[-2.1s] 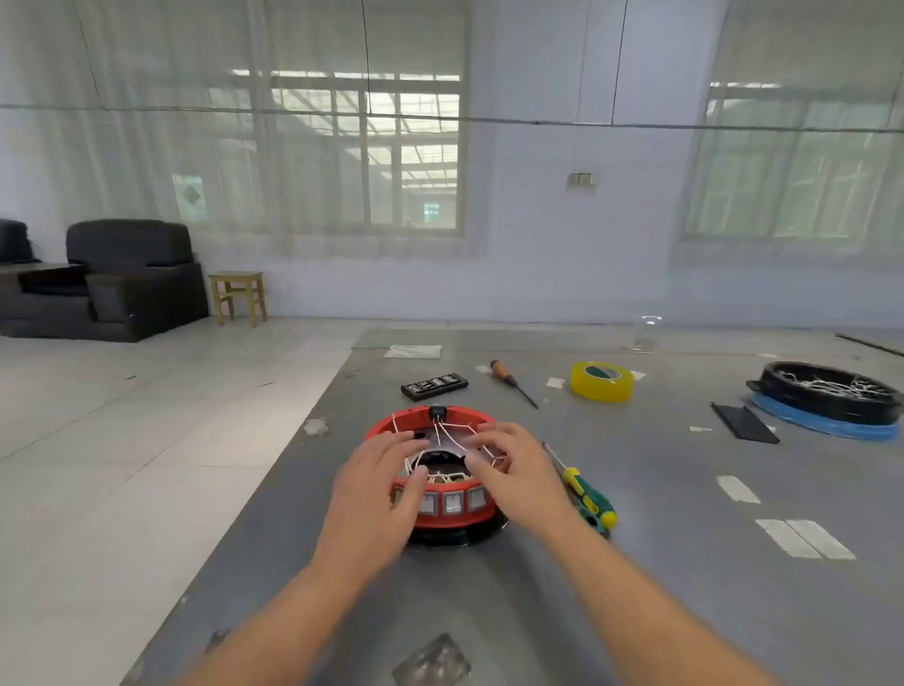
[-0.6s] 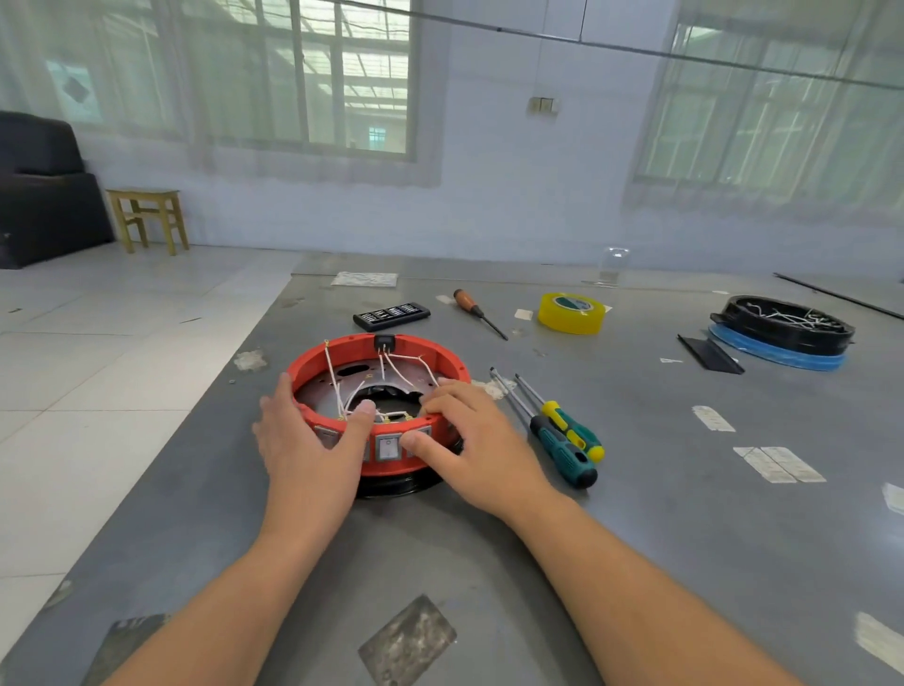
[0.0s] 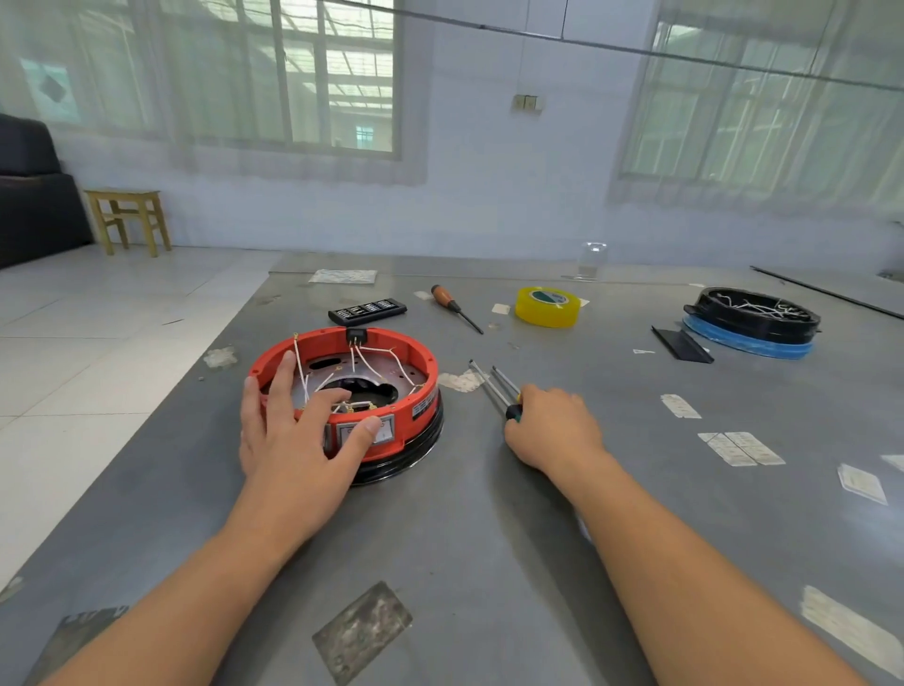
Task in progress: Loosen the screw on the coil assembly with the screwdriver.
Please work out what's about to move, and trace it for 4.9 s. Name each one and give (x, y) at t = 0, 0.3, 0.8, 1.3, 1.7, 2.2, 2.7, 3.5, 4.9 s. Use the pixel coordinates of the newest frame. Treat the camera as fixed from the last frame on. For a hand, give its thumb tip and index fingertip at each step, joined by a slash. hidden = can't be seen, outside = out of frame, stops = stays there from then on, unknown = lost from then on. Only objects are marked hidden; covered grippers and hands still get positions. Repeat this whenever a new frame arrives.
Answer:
red and black round coil assembly: (346, 400) (347, 399) (346, 401) (346, 403) (340, 367) (340, 349) (337, 313) (312, 309) (270, 308)
teal and black screwdriver: (513, 412) (558, 405) (542, 391) (467, 377) (450, 362) (443, 369) (422, 367) (406, 371) (391, 381)
yellow and green screwdriver: (514, 390) (564, 387) (555, 378) (572, 408) stops
left hand: (369, 421)/(352, 393) (370, 422)/(352, 396) (372, 424)/(347, 388) (272, 379)/(223, 396) (291, 376)/(254, 367) (297, 378)/(229, 358) (332, 375)/(295, 347) (330, 404)/(319, 384) (291, 401)/(250, 374)
right hand: (519, 419)/(527, 413) (565, 412)/(576, 413) (543, 388)/(560, 396) (432, 356)/(455, 392) (429, 349)/(440, 378) (421, 349)/(410, 375) (393, 350)/(385, 366) (378, 356)/(370, 375) (437, 399)/(434, 368)

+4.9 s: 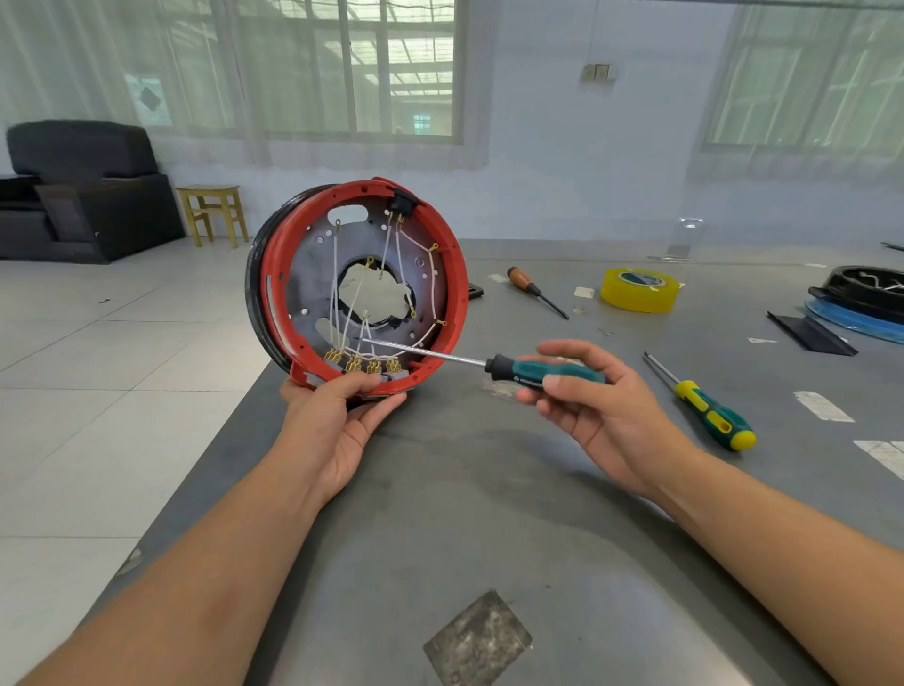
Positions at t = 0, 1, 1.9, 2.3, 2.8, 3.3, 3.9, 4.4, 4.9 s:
red and black round coil assembly: (359, 287) (351, 289) (367, 291) (365, 290) (378, 292) (376, 290) (356, 288) (335, 287) (324, 282)
teal and black screwdriver: (496, 366) (525, 358) (518, 382) (517, 403) (514, 409) (515, 409) (516, 418) (506, 419) (501, 414)
left hand: (380, 385)/(338, 356) (369, 381)/(322, 354) (368, 385)/(318, 345) (368, 388)/(318, 347) (371, 386)/(323, 347) (373, 381)/(323, 349) (361, 385)/(318, 354) (352, 376)/(334, 361) (348, 368)/(334, 358)
right hand: (544, 387)/(538, 353) (566, 358)/(571, 337) (550, 405)/(563, 377) (536, 421)/(520, 387) (528, 407)/(503, 396) (527, 406)/(505, 400) (528, 422)/(511, 407) (522, 433)/(511, 413) (521, 441)/(498, 396)

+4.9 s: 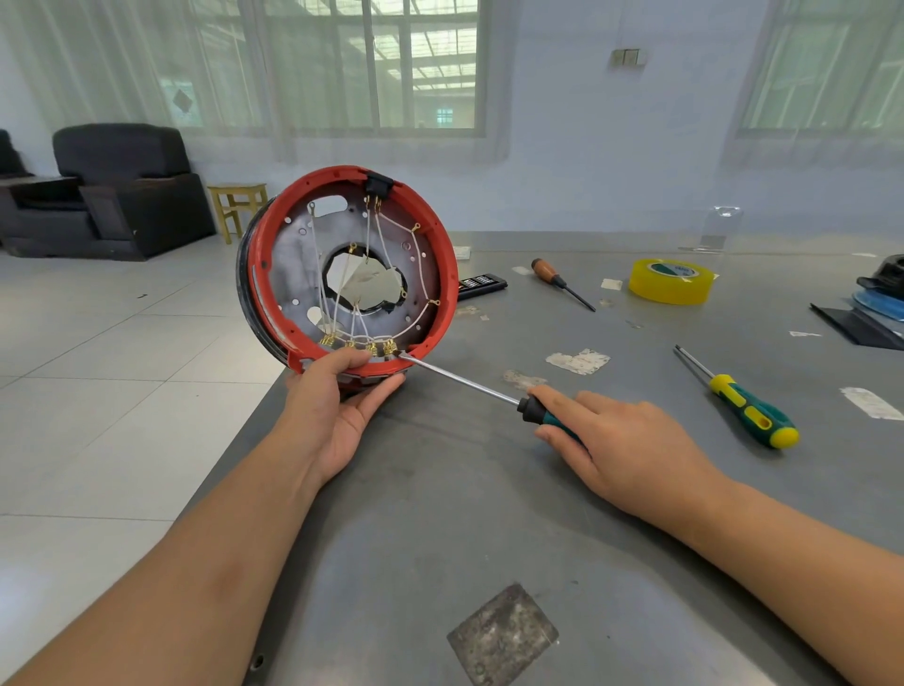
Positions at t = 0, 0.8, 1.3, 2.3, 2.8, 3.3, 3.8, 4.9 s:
red and black round coil assembly: (349, 273) (369, 277) (383, 278) (412, 282) (409, 280) (386, 272) (401, 277) (398, 278)
teal and black screwdriver: (525, 406) (542, 406) (546, 406) (563, 407) (562, 409) (552, 401) (564, 405) (562, 407)
left hand: (372, 359)/(358, 349) (374, 362)/(361, 350) (374, 352)/(370, 344) (389, 365)/(381, 352) (386, 365)/(383, 355) (384, 360)/(388, 358) stops
right hand: (547, 433)/(522, 388) (558, 415)/(537, 393) (562, 414)/(541, 400) (579, 412)/(561, 404) (575, 414)/(562, 410) (564, 405)/(549, 408) (576, 411)/(563, 406) (573, 412)/(566, 409)

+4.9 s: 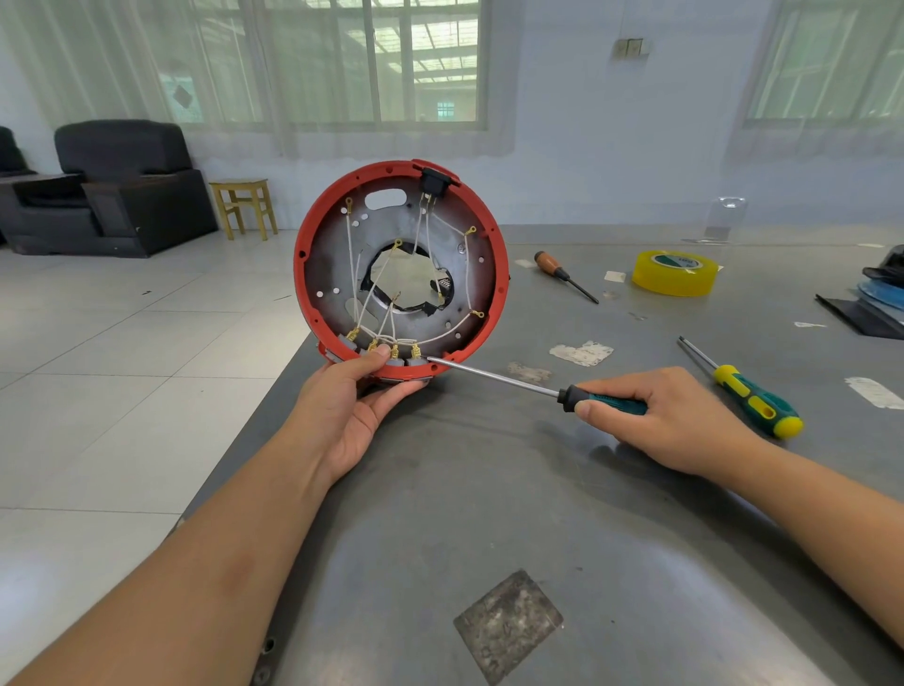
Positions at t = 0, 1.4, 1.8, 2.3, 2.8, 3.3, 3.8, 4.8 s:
red and black round coil assembly: (401, 270) (390, 268) (401, 268) (407, 268) (383, 264) (406, 273) (409, 279) (393, 269)
teal and black screwdriver: (566, 397) (559, 395) (565, 393) (568, 394) (549, 397) (545, 404) stops
left hand: (389, 358)/(391, 354) (386, 355)/(390, 351) (390, 359)/(387, 352) (392, 359)/(392, 352) (388, 355)/(393, 351) (390, 347)/(397, 348) (384, 357)/(377, 357) (380, 359)/(372, 353)
right hand: (577, 402)/(570, 399) (571, 401)/(557, 399) (577, 402)/(564, 393) (580, 402)/(568, 393) (562, 404)/(545, 400) (560, 406)/(543, 402) (564, 419)/(552, 416) (565, 414)/(551, 409)

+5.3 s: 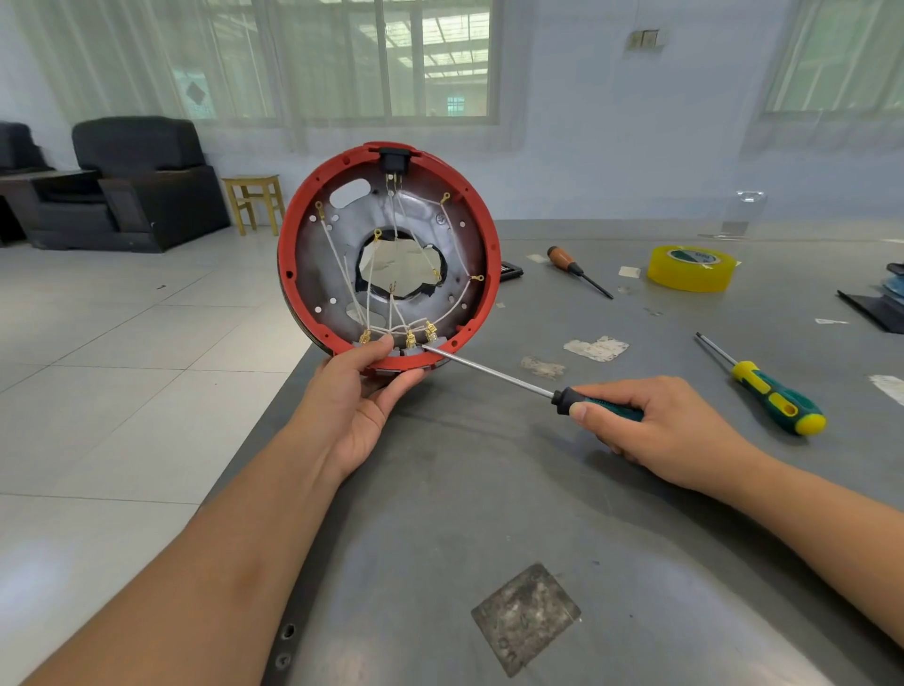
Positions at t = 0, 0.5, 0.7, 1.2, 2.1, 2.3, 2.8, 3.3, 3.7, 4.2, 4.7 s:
red and black round coil assembly: (390, 257) (375, 259) (377, 258) (387, 260) (409, 270) (410, 272) (415, 273) (413, 273) (415, 272) (414, 271) (402, 271)
left hand: (395, 347)/(391, 345) (392, 344)/(397, 340) (394, 345)/(397, 343) (396, 341)/(400, 341) (385, 359)/(371, 333) (385, 366)/(377, 346) (387, 370)/(374, 348) (387, 371)/(368, 342) (389, 370)/(364, 334) (390, 373)/(359, 326) (385, 364)/(362, 335)
right hand: (575, 403)/(555, 398) (563, 403)/(547, 401) (564, 402)/(544, 390) (571, 409)/(553, 397) (567, 415)/(554, 413) (563, 416)/(556, 416) (572, 414)/(572, 406) (570, 417)/(564, 416) (569, 416)/(560, 413) (571, 408)/(559, 413) (574, 414)/(550, 392)

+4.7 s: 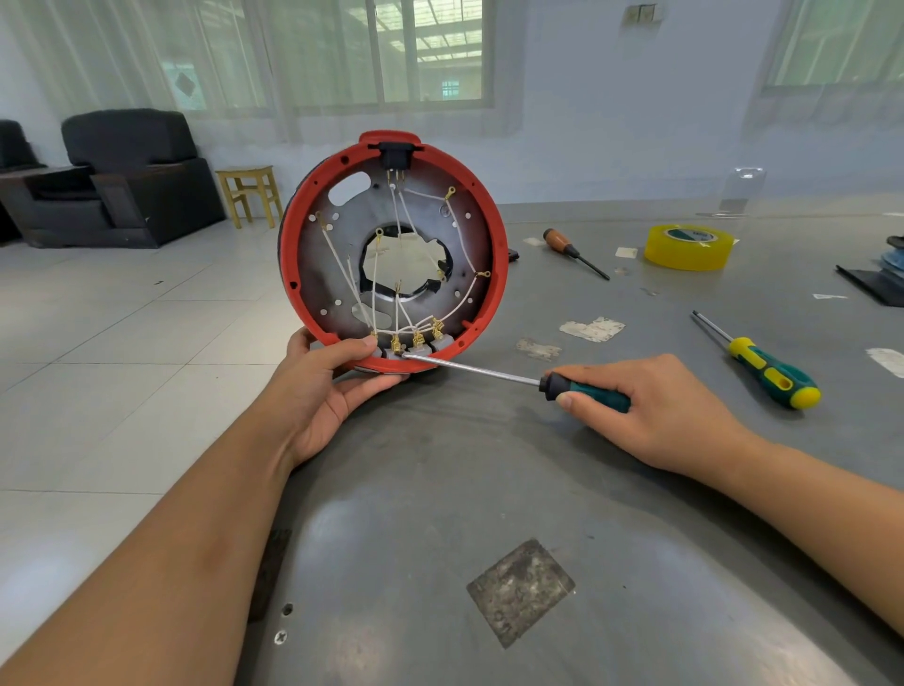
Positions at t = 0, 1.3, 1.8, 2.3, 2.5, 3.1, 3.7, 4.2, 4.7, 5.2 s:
red and black round coil assembly: (393, 255) (395, 254) (385, 247) (370, 247) (365, 247) (361, 247) (396, 253) (398, 255) (397, 258) (392, 260)
left hand: (378, 349)/(354, 322) (378, 348)/(353, 323) (375, 342)/(367, 325) (379, 338)/(384, 332) (379, 336)/(384, 331) (381, 335)/(390, 334) (384, 324)/(377, 321) (372, 339)/(373, 340) (377, 365)/(367, 345) (379, 371)/(373, 354)
right hand: (567, 393)/(543, 372) (568, 395)/(549, 382) (567, 390)/(550, 385) (560, 389)/(541, 382) (557, 385)/(536, 380) (553, 384)/(536, 377) (556, 391)/(539, 383) (560, 398)/(540, 392) (565, 406)/(543, 385) (570, 405)/(542, 385)

